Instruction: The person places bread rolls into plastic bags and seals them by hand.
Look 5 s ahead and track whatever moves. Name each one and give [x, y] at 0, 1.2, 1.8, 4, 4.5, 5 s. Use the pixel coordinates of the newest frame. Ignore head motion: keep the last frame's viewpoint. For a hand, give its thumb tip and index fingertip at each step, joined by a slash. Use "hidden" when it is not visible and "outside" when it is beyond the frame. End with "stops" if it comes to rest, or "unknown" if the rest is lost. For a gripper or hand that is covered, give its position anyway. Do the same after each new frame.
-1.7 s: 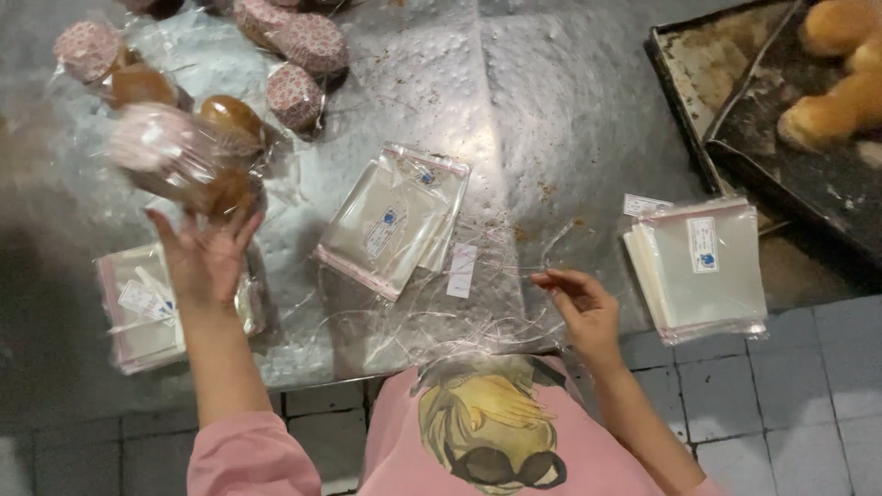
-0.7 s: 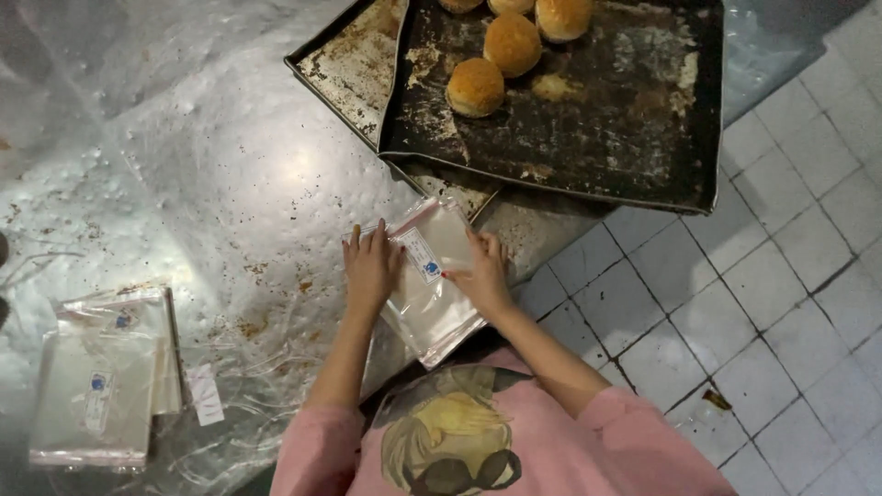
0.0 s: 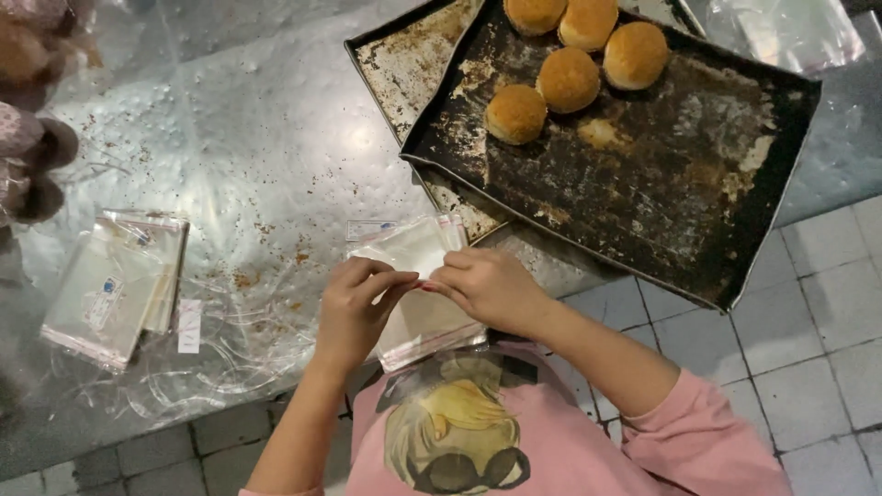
stack of clear bags with pink strips: [418, 282] [415, 287] [426, 320] [637, 154] [613, 148] [396, 269]
clear outer wrapper with label: [418, 276] [424, 283] [403, 277] outside outside hidden
left hand: [411, 278]/[412, 275] [384, 220]/[385, 237] [400, 240]/[417, 251] [544, 214]/[552, 189] [515, 155]/[504, 162] [392, 274]/[366, 266]
right hand: [428, 287]/[440, 284] [491, 274]/[493, 306] [448, 317]/[467, 308] [873, 12]/outside [643, 189]/[644, 171] [437, 276]/[438, 259]

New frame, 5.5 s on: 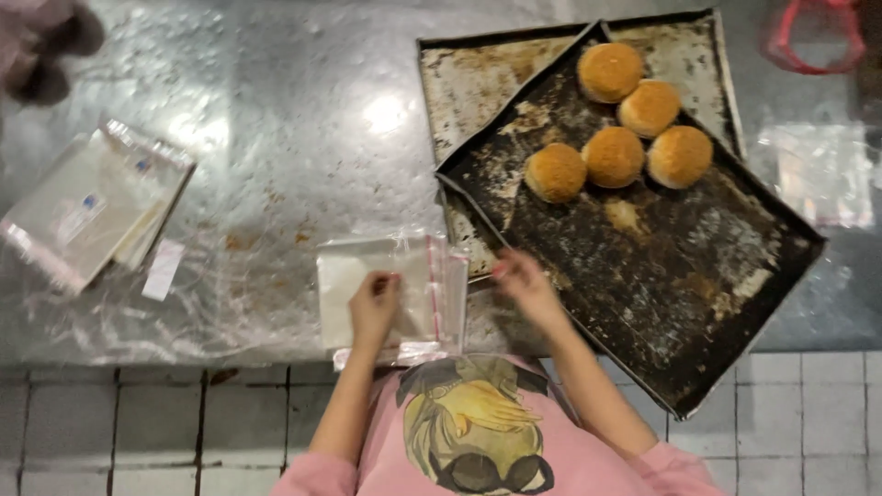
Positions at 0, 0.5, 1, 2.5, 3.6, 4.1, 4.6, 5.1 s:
stack of clear bags with pink strips: [386, 292] [387, 284] [387, 284] [387, 284] [387, 284] [409, 286] [411, 302] [403, 304]
golden bread roll: [554, 172] [530, 168] [529, 198] [478, 279] hidden hidden hidden hidden
clear plastic bag: hidden [380, 224] [381, 222] [468, 234] hidden hidden hidden hidden
left hand: [400, 277]/[395, 275] [371, 234]/[374, 225] [360, 244]/[370, 242] [467, 297]/[490, 285] [265, 218]/[250, 178] [376, 291]/[345, 246] [394, 313]/[372, 271] [384, 304]/[372, 260]
right hand: [500, 274]/[503, 249] [533, 163]/[556, 174] [539, 205]/[544, 181] [495, 284]/[488, 268] [560, 232]/[568, 224] [600, 237]/[605, 230] [443, 305]/[452, 270] [423, 295]/[438, 251]

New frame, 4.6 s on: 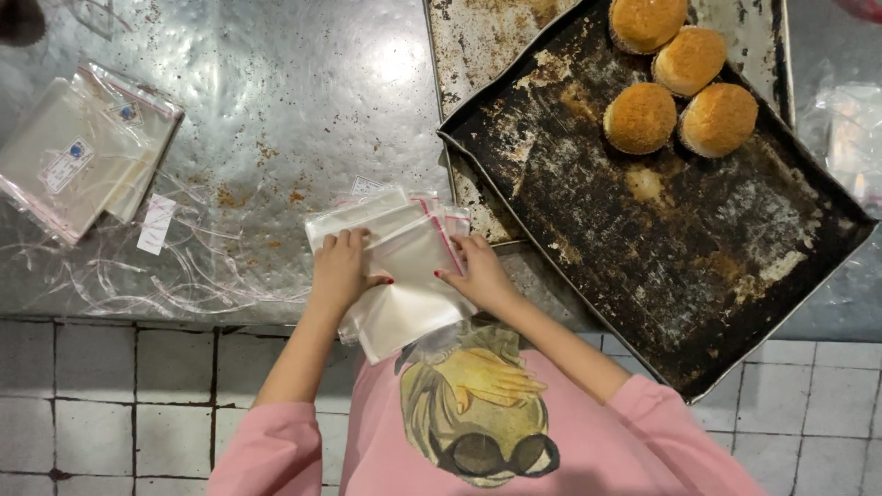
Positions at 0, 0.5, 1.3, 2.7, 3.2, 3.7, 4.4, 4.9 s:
stack of clear bags with pink strips: [400, 276] [393, 277] [376, 254] [366, 248] stops
golden bread roll: [639, 118] [639, 118] [639, 118] [525, 239] [492, 300] [497, 250] [481, 210] hidden
clear plastic bag: hidden hidden hidden [389, 225] [441, 216] [469, 215] [442, 195] hidden
left hand: [388, 282]/[367, 238] [378, 273]/[367, 226] [415, 299]/[397, 251] [413, 253]/[424, 237] [443, 249]/[450, 239] [448, 251]/[454, 241] [416, 220]/[420, 215] [334, 115]/[346, 123]
right hand: [439, 277]/[451, 240] [419, 266]/[437, 219] [443, 280]/[432, 281] [540, 249]/[529, 221] [494, 312]/[478, 263] [509, 287]/[510, 235] [501, 244]/[517, 208] [730, 99]/[724, 140]

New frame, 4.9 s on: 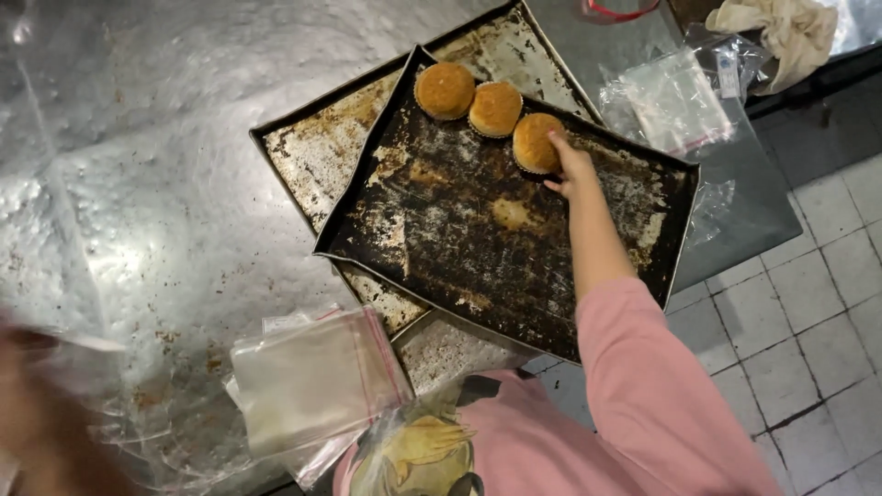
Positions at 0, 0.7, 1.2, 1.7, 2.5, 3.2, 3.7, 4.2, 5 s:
golden bread roll: [539, 142] [510, 349] [531, 329] [447, 320] hidden hidden hidden hidden hidden
golden bread roll: [495, 109] [495, 109] [495, 109] [495, 109] [496, 132] [487, 313] [459, 330] hidden hidden
golden bread roll: [444, 90] [444, 90] [444, 90] [444, 90] [444, 90] [444, 90] [444, 90] [450, 99] [462, 312]
clear plastic bag: [62, 344] [476, 272] [517, 274] [395, 299] hidden hidden hidden hidden hidden
clear plastic bag: hidden hidden hidden hidden [348, 237] [474, 261] [419, 311] hidden hidden
clear plastic bag: hidden hidden hidden hidden hidden hidden hidden [157, 245] [420, 243]
left hand: [208, 301]/[223, 302] [474, 312]/[482, 300] [496, 366]/[514, 362] [351, 315]/[362, 306] [362, 253]/[357, 238] [459, 340]/[477, 334] [378, 319]/[394, 325] [149, 288]/[122, 261] [411, 278]/[424, 265]
right hand: [547, 128]/[566, 153] [514, 381]/[492, 331] [505, 365]/[533, 318] [511, 297]/[521, 289] [475, 139]/[514, 134] [481, 351]/[503, 301] [493, 309]/[503, 299] [462, 100]/[483, 121] [475, 336]/[462, 288]

